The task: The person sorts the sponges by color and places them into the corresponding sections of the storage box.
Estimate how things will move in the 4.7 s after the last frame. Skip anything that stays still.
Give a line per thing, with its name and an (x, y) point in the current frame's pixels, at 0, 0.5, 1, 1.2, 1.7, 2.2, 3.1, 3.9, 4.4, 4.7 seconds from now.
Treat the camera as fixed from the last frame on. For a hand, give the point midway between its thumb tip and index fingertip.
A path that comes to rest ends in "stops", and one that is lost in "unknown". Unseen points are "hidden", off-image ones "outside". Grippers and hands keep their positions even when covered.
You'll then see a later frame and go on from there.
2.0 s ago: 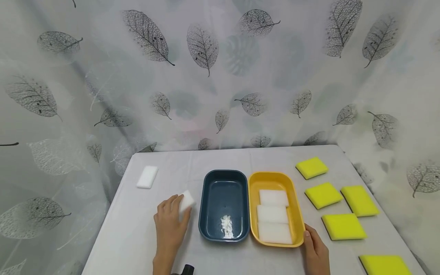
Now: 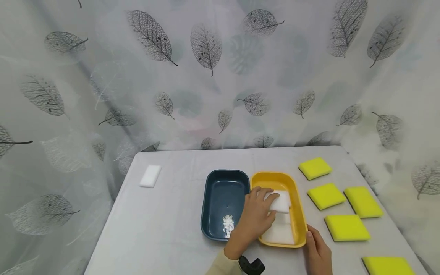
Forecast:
left hand: (279, 203) (282, 205) (279, 204) (278, 203) (280, 205) (269, 196) (209, 188) (164, 182) (155, 183) (155, 183)

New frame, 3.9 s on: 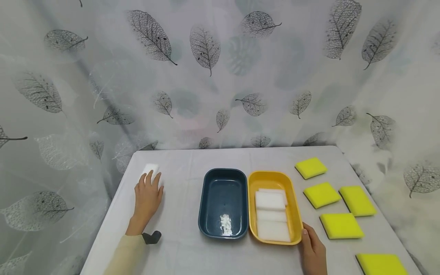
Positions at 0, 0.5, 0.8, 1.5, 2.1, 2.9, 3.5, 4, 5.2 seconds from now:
white sponge: (149, 171) (149, 171) (148, 174) (151, 173) (167, 173) (192, 176) (216, 181) (238, 190) (272, 216)
left hand: (162, 181) (153, 181) (153, 181) (151, 180) (164, 180) (187, 180) (209, 185) (231, 194) (264, 218)

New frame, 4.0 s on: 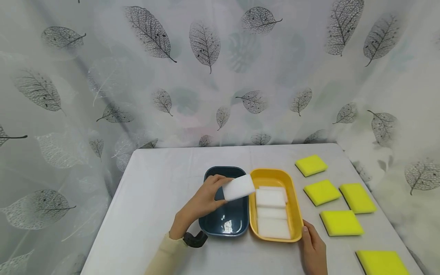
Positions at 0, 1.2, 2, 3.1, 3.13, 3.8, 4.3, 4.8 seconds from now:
white sponge: (239, 188) (272, 213) (274, 217) stops
left hand: (232, 192) (265, 216) (265, 215) (263, 214) (262, 214) (222, 204) (204, 205) (203, 210)
right hand: (305, 222) (304, 222) (305, 222) (305, 223) (305, 222) (317, 219) (336, 221) (338, 225)

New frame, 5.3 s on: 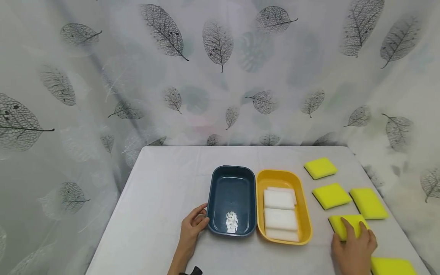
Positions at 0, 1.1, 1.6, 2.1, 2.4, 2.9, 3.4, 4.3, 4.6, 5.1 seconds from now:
yellow scouring sponge: (349, 227) (351, 221) (349, 215) (326, 200) (304, 195) (272, 187) (243, 188) (228, 192) (225, 188) (224, 188)
right hand: (344, 230) (358, 228) (358, 223) (335, 210) (311, 204) (280, 197) (250, 198) (232, 199) (227, 200) (227, 200)

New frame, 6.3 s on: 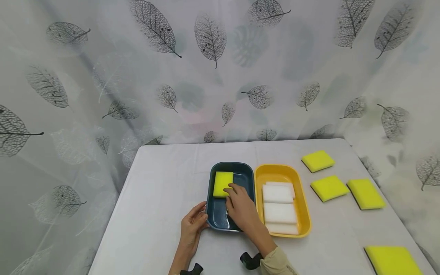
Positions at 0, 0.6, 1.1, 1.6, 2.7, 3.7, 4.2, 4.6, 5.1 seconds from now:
yellow scouring sponge: (330, 188) (330, 188) (330, 188) (330, 188) (328, 187) (334, 187) (325, 176) (310, 177) (292, 180)
right hand: (227, 194) (254, 187) (294, 176) (323, 174) (330, 182) (347, 180) (340, 171) (325, 172) (304, 172)

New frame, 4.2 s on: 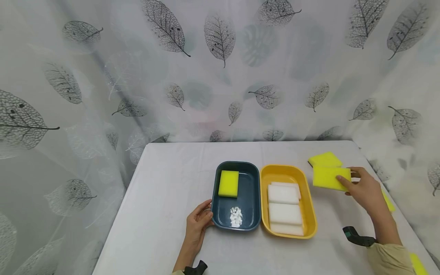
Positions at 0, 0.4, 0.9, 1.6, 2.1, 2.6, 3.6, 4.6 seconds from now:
yellow scouring sponge: (332, 178) (317, 178) (298, 181) (269, 184) (251, 192) (237, 202) (231, 208) (232, 209)
right hand: (347, 173) (332, 173) (311, 173) (280, 171) (257, 177) (237, 187) (226, 199) (226, 205)

